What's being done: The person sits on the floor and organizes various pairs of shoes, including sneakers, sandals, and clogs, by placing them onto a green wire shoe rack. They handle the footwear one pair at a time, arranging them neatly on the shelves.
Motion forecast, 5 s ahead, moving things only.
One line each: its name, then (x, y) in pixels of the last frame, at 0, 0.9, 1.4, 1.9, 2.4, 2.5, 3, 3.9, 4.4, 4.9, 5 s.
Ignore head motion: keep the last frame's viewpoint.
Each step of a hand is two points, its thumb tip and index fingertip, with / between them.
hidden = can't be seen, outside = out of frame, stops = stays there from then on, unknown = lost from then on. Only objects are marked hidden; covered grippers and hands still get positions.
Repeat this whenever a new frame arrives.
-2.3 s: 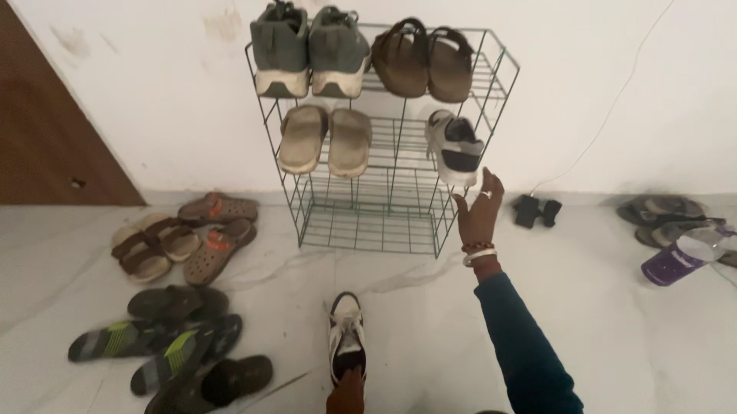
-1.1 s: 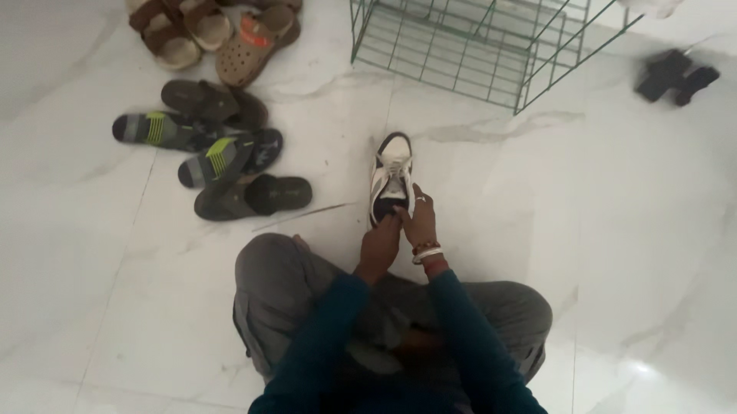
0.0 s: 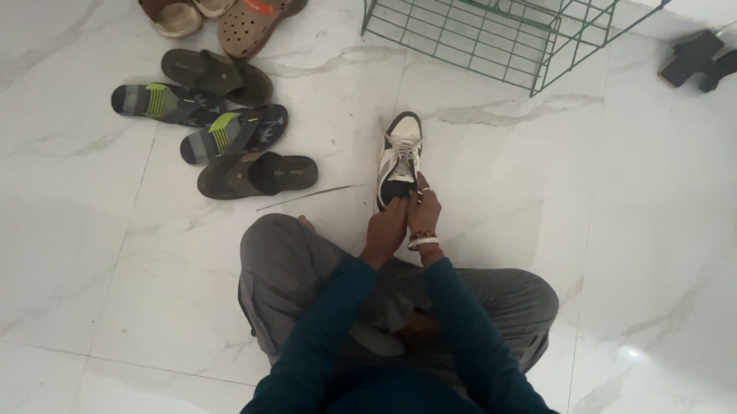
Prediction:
dark olive sandal: (258, 176) (258, 176) (256, 181) (284, 182) (318, 175) (321, 173) (330, 161) (347, 154) stops
left hand: (405, 215)/(406, 203) (290, 150)/(286, 137) (266, 167)/(248, 156) (285, 164)/(281, 159) (325, 158)/(326, 159) (330, 158)/(331, 159) (346, 160)/(345, 155) (373, 179)/(374, 176) (387, 197)/(375, 194) stops
right hand: (413, 191)/(419, 174) (414, 196)/(419, 178) (413, 196)/(418, 179) (412, 195)/(417, 178) (411, 194)/(415, 178) (410, 194)/(415, 178) (408, 194)/(413, 177) (409, 194)/(413, 178) (410, 196)/(415, 177) (407, 195)/(414, 185) (407, 196)/(413, 188)

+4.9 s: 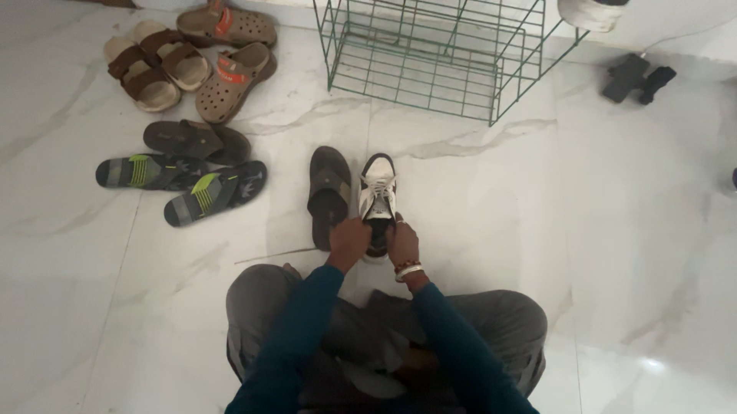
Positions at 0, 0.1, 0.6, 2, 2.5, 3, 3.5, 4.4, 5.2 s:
white and black sneaker: (378, 201) (378, 202) (402, 176) outside outside outside outside outside outside
left hand: (365, 226)/(360, 230) (366, 226)/(361, 230) (386, 200)/(377, 206) outside outside outside outside outside (355, 120)/(362, 95)
right hand: (390, 226)/(395, 216) (390, 226)/(395, 219) (415, 204)/(417, 189) outside outside outside outside outside (425, 126)/(436, 102)

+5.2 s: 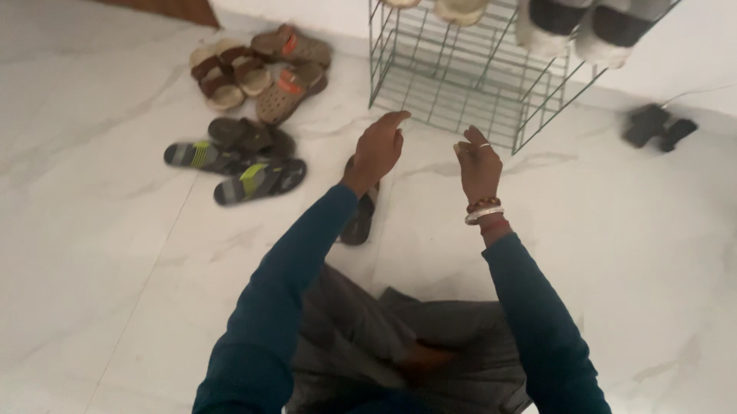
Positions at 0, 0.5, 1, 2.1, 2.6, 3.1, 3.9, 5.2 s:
dark olive sandal: (360, 209) (360, 209) (360, 209) (365, 204) (388, 205) (407, 213) (415, 223) (415, 223)
dark olive sandal: (251, 138) (251, 138) (251, 138) (251, 138) (251, 138) (251, 138) (251, 138) (216, 125)
left hand: (398, 132)/(407, 112) (362, 166)/(368, 154) (343, 184)/(347, 175) (344, 198)/(343, 184) (362, 200)/(366, 187) (380, 205)/(387, 194) (328, 155)/(332, 148) (264, 135)/(243, 135)
right hand: (458, 146)/(471, 127) (403, 181)/(411, 165) (374, 197)/(379, 186) (368, 201)/(366, 189) (393, 203)/(391, 192) (415, 208)/(414, 198) (345, 163)/(341, 153) (259, 137)/(257, 128)

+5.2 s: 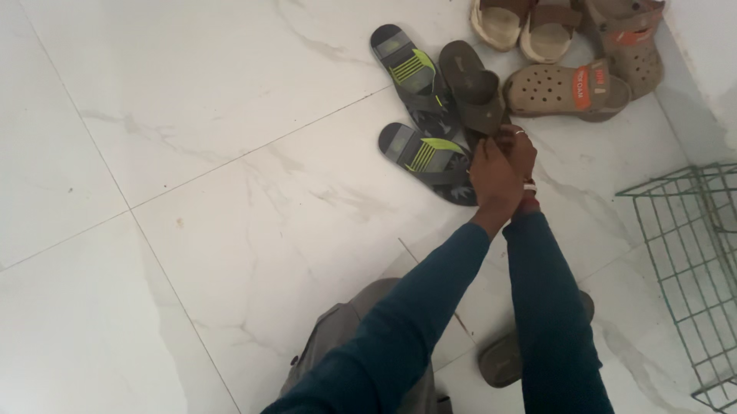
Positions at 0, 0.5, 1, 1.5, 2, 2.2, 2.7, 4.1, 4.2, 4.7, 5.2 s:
dark olive sandal: (512, 353) (512, 353) (512, 353) (512, 353) (512, 353) (512, 353) (512, 353) (528, 327) (530, 326) (540, 326) (546, 327)
dark olive sandal: (474, 92) (482, 100) (534, 131) (562, 229) (564, 297) (561, 303) (565, 315) (564, 310) (565, 311) (561, 314) (562, 316)
left hand: (513, 165)/(491, 137) (520, 159)/(500, 129) (552, 175)/(549, 137) (564, 257)/(563, 254) (588, 333)/(575, 329) (584, 345)/(572, 334) (578, 347)/(567, 331) (553, 362)/(562, 340) (551, 362)/(564, 342) (533, 364)/(556, 344) (529, 360)/(540, 337)
right hand: (494, 142)/(502, 129) (496, 134)/(508, 127) (559, 169)/(574, 158) (609, 264)/(618, 243) (620, 304)/(611, 290) (614, 311)/(605, 299) (623, 357)/(631, 337) outside outside (538, 403)/(573, 403) (521, 399)/(560, 402)

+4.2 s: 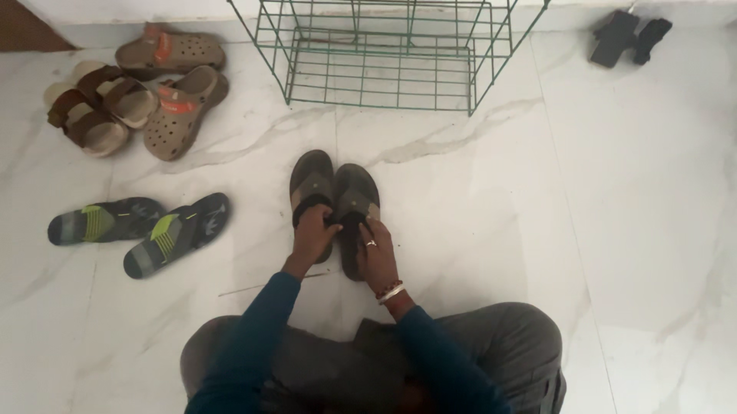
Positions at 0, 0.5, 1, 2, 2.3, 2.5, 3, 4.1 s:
dark olive sandal: (357, 216) (360, 209) (363, 206) (359, 208) (360, 207) (360, 206) (360, 208) (444, 128)
dark olive sandal: (312, 198) (312, 205) (311, 207) (307, 206) (305, 207) (303, 208) (304, 209) (379, 127)
left hand: (340, 228)/(329, 211) (338, 242)/(329, 218) (332, 244)/(320, 227) (331, 240)/(313, 222) (330, 240)/(313, 220) (334, 251)/(312, 219) (339, 253)/(316, 219) (414, 196)/(373, 143)
right hand: (362, 245)/(362, 225) (349, 258)/(353, 232) (348, 267)/(359, 238) (334, 267)/(359, 242) (332, 267)/(359, 239) (333, 265)/(358, 237) (338, 261)/(361, 236) (417, 197)/(445, 170)

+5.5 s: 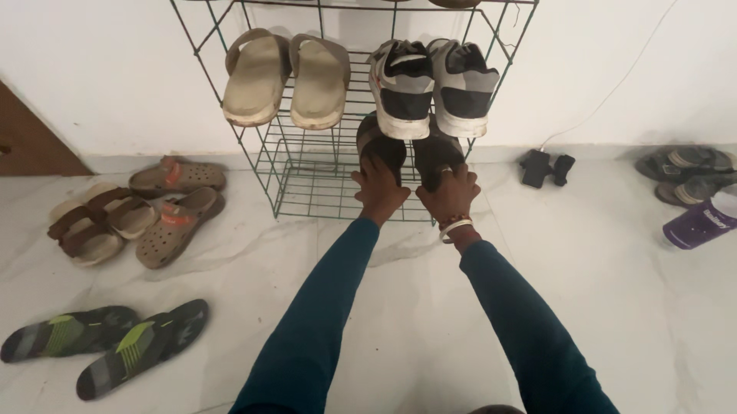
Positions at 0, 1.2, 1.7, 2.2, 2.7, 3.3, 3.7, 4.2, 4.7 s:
left hand: (406, 195)/(372, 156) (409, 184)/(377, 152) (407, 184)/(380, 161) (388, 205)/(370, 174) (356, 246)/(342, 209) (305, 319)/(291, 283) (290, 348)/(279, 315) (281, 353)/(272, 321) (263, 360)/(255, 328)
right hand: (421, 192)/(440, 170) (411, 177)/(432, 160) (407, 180)/(432, 167) (409, 198)/(435, 176) (401, 235)/(433, 205) (351, 320)/(377, 289) (315, 351)/(335, 320) (288, 362)/(296, 334) (270, 375)/(279, 348)

